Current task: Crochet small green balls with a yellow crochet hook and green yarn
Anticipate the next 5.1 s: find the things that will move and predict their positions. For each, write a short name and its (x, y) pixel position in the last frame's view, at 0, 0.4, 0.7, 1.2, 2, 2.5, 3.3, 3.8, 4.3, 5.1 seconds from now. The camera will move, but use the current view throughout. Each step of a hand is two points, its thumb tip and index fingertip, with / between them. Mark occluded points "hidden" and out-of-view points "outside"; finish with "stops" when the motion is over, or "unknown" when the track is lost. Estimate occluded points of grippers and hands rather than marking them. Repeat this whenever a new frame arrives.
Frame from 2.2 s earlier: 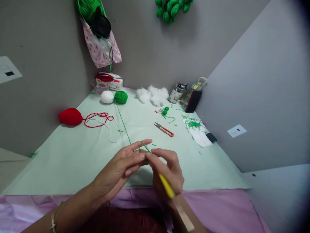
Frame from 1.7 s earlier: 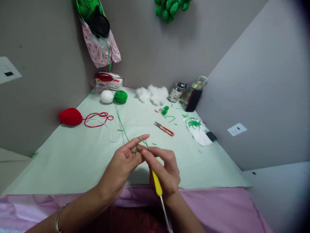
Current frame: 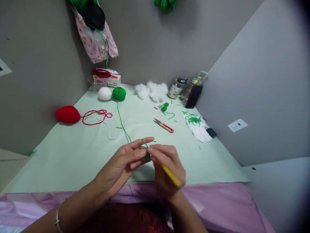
yellow crochet hook: (171, 175) (179, 150) (180, 147) (185, 161) (177, 153) (182, 157) (161, 183) (181, 145) (187, 166) (181, 173)
left hand: (150, 147)/(152, 137) (150, 150)/(152, 137) (147, 151)/(149, 137) (147, 148)/(150, 137) (151, 151)/(152, 138) (146, 152)/(149, 139) (152, 149)/(154, 138) (152, 151)/(153, 138) (147, 151)/(150, 138) (148, 148)/(151, 137)
right hand: (157, 156)/(152, 150) (161, 146)/(155, 146) (166, 147)/(157, 148) (163, 154)/(155, 152) (162, 148)/(157, 148) (162, 154)/(153, 151) (155, 157)/(149, 152) (166, 144)/(160, 146) (163, 158)/(156, 156) (162, 158)/(154, 154)

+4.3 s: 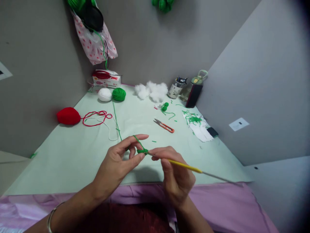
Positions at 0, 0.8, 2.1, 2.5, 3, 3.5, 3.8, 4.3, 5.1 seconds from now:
yellow crochet hook: (185, 166) (180, 173) (181, 152) (175, 183) (162, 185) (180, 149) (182, 160) (178, 159) (180, 147)
small green crochet piece: (143, 151) (145, 152) (145, 153) (148, 156) (148, 153) (149, 153) (144, 152) (149, 154) (150, 154)
right hand: (162, 158)/(154, 156) (161, 159)/(153, 155) (165, 149)/(157, 150) (159, 161)/(152, 156) (155, 161)/(150, 154) (166, 147)/(159, 147) (162, 155)/(154, 153) (162, 152)/(155, 152) (168, 147)/(160, 149)

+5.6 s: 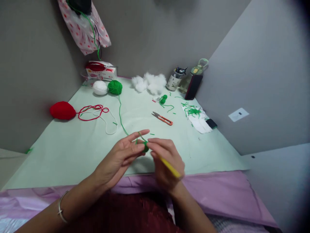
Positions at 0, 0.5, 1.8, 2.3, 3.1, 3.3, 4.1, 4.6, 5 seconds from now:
yellow crochet hook: (170, 168) (157, 174) (186, 149) (190, 154) (182, 143) (177, 169) (186, 146) (160, 171) (176, 143)
right hand: (156, 151)/(148, 145) (152, 152)/(145, 145) (165, 145)/(157, 144) (165, 148)/(159, 144) (166, 142)/(158, 144) (156, 155)/(148, 149) (169, 142)/(162, 143) (152, 149)/(147, 143) (161, 139)/(155, 139)

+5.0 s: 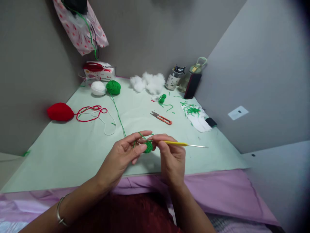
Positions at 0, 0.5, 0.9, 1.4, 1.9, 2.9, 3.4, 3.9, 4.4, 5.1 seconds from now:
yellow crochet hook: (175, 143) (180, 144) (183, 147) (169, 169) (174, 148) (157, 161) (166, 138) (171, 146) (175, 142) (170, 185)
small green crochet piece: (148, 147) (143, 146) (143, 147) (144, 149) (142, 144) (138, 147) (136, 146) (131, 145) (137, 148) (132, 147)
left hand: (150, 144)/(152, 132) (145, 144)/(146, 133) (145, 145)/(146, 131) (146, 143)/(147, 130) (147, 144)/(147, 126) (140, 137)/(142, 125) (136, 143)/(139, 130) (134, 145)/(138, 132) (138, 145)/(139, 130) (132, 149)/(139, 136)
right hand: (159, 139)/(153, 139) (163, 143)/(155, 143) (164, 146)/(155, 144) (154, 151)/(147, 147) (159, 142)/(151, 143) (150, 143)/(142, 139) (153, 137)/(147, 138) (153, 145)/(143, 145) (160, 142)/(151, 144) (147, 163)/(138, 160)

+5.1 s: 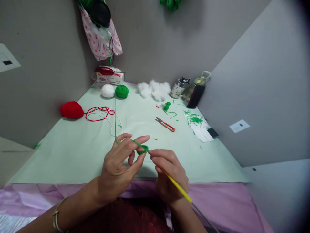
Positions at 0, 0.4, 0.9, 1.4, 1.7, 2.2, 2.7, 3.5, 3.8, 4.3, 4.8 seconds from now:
yellow crochet hook: (179, 188) (183, 164) (176, 172) (171, 177) (177, 159) (184, 154) (188, 154) (183, 150) (177, 172) (180, 147) (179, 176)
left hand: (142, 151)/(151, 139) (144, 148)/(147, 137) (145, 145)/(146, 133) (141, 144)/(145, 135) (145, 147)/(147, 135) (151, 149)/(151, 134) (151, 144)/(152, 134) (148, 147)/(150, 136) (149, 146)/(150, 134) (151, 149)/(152, 136) (151, 150)/(148, 133)
right hand: (157, 165)/(149, 161) (164, 154)/(155, 153) (157, 156)/(150, 155) (152, 158)/(146, 154) (156, 151)/(150, 149) (165, 148)/(159, 150) (165, 148)/(159, 146) (165, 148)/(157, 147) (160, 155)/(154, 150) (167, 145)/(159, 146) (156, 160)/(149, 154)

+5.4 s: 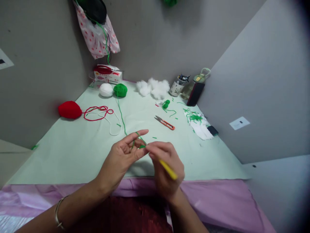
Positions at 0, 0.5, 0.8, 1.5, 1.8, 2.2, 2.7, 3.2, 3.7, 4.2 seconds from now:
yellow crochet hook: (168, 170) (177, 151) (179, 145) (183, 161) (181, 151) (178, 168) (184, 152) (157, 179) (174, 145) (172, 170)
left hand: (151, 147)/(149, 132) (149, 148)/(152, 136) (146, 148)/(148, 137) (144, 151)/(145, 136) (144, 152)/(146, 136) (149, 148)/(149, 134) (146, 147)/(147, 132) (148, 145)/(148, 133) (146, 145)/(150, 135) (142, 148)/(144, 134)
right hand: (152, 153)/(146, 148) (160, 146)/(155, 146) (166, 145)/(159, 146) (162, 155)/(157, 150) (165, 150)/(157, 148) (159, 157)/(153, 151) (167, 148)/(160, 148) (151, 155)/(144, 150) (160, 143)/(153, 143) (152, 156)/(145, 152)

